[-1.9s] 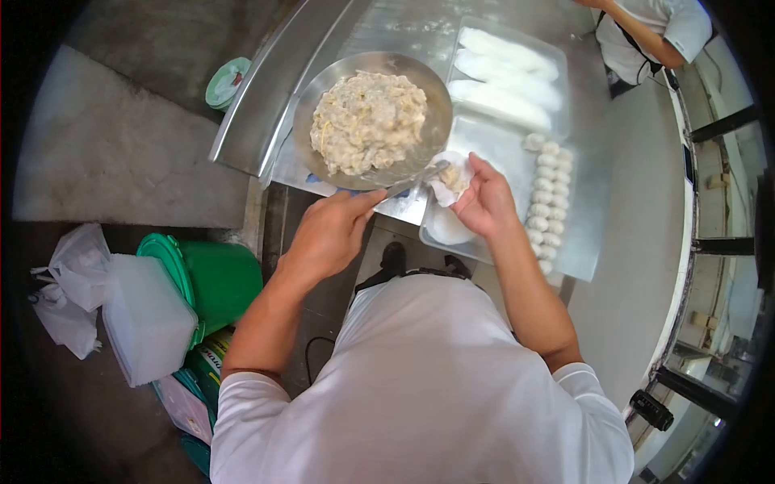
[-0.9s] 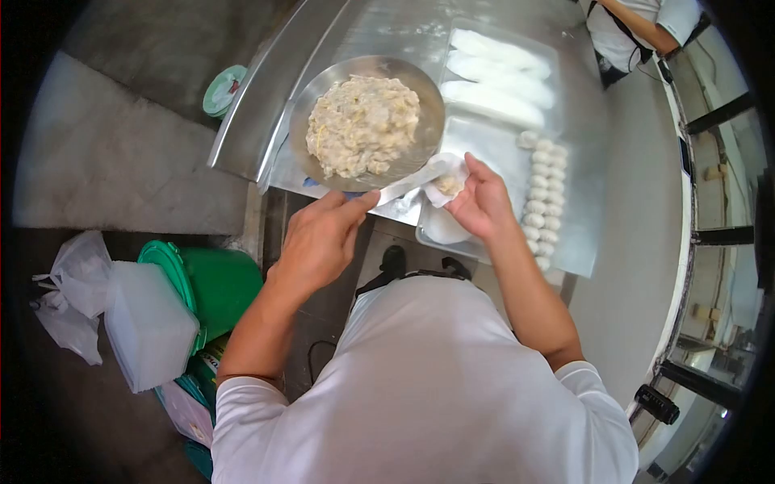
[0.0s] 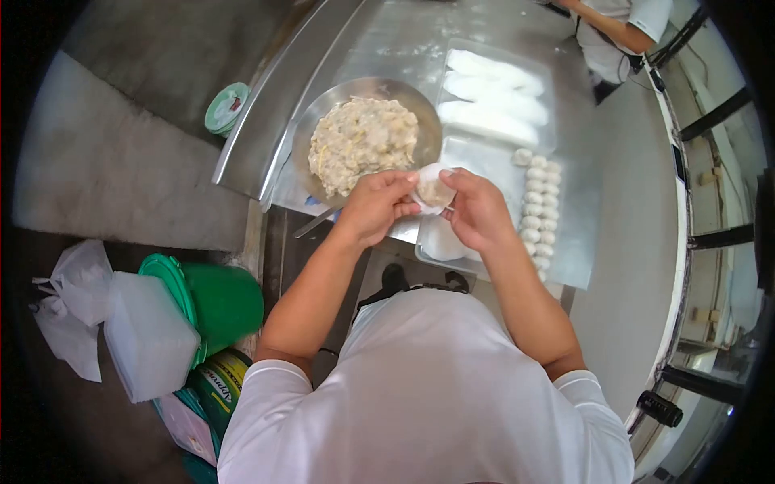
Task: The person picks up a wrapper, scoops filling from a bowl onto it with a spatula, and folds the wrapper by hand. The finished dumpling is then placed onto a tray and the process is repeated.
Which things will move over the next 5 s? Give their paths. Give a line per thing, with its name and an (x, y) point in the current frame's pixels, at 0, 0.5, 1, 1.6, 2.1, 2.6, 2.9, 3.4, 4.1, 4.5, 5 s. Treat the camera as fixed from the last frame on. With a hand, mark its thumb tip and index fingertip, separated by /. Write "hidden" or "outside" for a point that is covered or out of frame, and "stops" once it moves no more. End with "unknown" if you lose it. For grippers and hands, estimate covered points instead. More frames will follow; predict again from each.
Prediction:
white dumpling wrapper: (432, 189) (437, 193) (441, 207) (445, 214) (446, 206) (447, 203) (440, 202) (433, 201) (404, 193) (462, 226) (527, 228)
left hand: (416, 173)/(423, 181) (436, 220)/(447, 180) (465, 227)/(459, 184) (467, 234)/(464, 192) (469, 223)/(463, 200) (459, 214)/(455, 192) (457, 212)/(451, 190) (438, 215)/(433, 190) (403, 197)/(402, 183) (457, 219)/(455, 209) (526, 218)/(529, 207)
right hand: (450, 169)/(437, 166) (457, 218)/(461, 176) (476, 226)/(483, 185) (485, 217)/(483, 203) (483, 214)/(482, 203) (474, 211)/(474, 204) (463, 211)/(462, 201) (454, 202)/(453, 195) (417, 203)/(421, 188) (473, 227)/(476, 217) (547, 232)/(543, 227)

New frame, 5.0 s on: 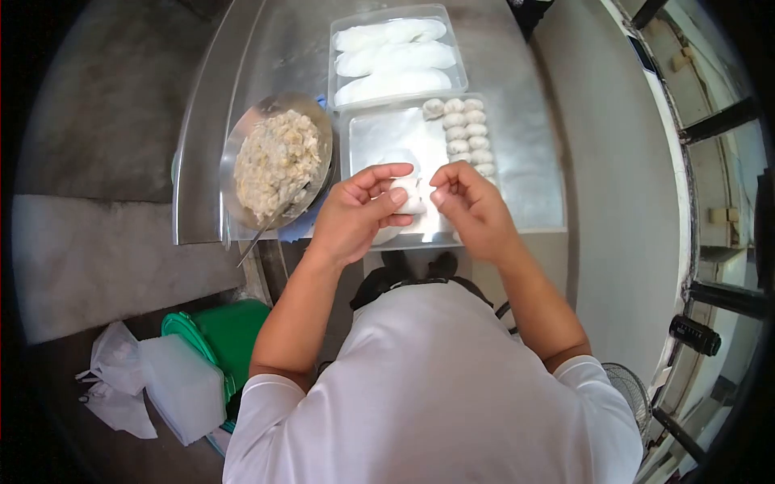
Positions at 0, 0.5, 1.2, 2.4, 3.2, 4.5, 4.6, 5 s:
white dumpling wrapper: (408, 196) (422, 178) (431, 118) stops
white dumpling wrapper: hidden hidden hidden (383, 197) (386, 190) (394, 172) (392, 174) (377, 185)
left hand: (401, 186)/(410, 170) (428, 184)/(427, 159) (431, 123)/(433, 108) (356, 203)/(350, 192) (363, 193)/(355, 167) (377, 181)/(363, 162) (387, 175)/(381, 169) (372, 185)/(373, 171)
right hand: (434, 192)/(432, 186) (442, 166)/(441, 178) (476, 118)/(482, 119) (386, 178)/(389, 167) (390, 168)/(386, 153) (397, 167)/(396, 159) (397, 173)/(393, 163) (386, 184)/(389, 179)

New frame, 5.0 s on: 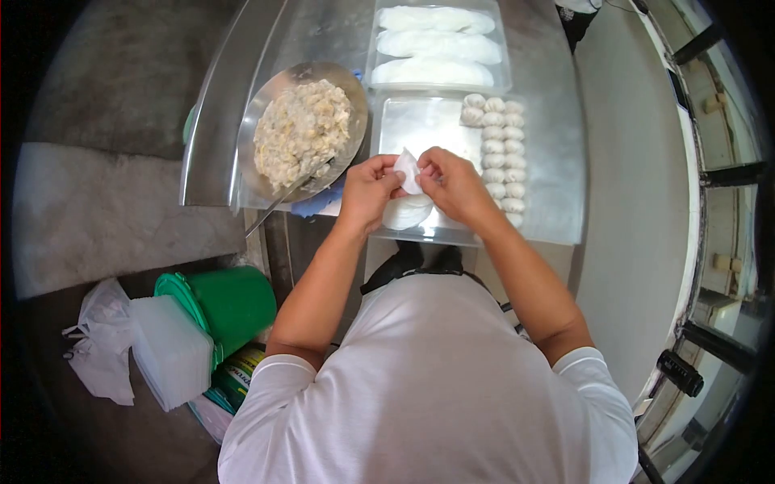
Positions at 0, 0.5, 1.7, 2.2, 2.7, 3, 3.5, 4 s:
metal spatula: (277, 203) (277, 203) (284, 195) (281, 187) (290, 175) (270, 187) (318, 201) (322, 204)
white dumpling wrapper: (408, 172) (416, 176) (375, 180) (385, 176) (365, 193) (363, 192) (367, 177) (370, 182)
left hand: (403, 171)/(406, 157) (410, 175)/(414, 163) (276, 217)/(272, 191) (256, 207)/(268, 187) (257, 199)/(274, 173) (234, 213)/(251, 195) (277, 237)/(287, 214) (275, 229)/(287, 211)
right hand: (420, 174)/(423, 168) (421, 171)/(425, 169) (386, 147)/(364, 160) (395, 145)/(377, 152) (370, 166)/(362, 170) (369, 168)/(360, 169) (371, 151)/(356, 154) (375, 153)/(359, 162)

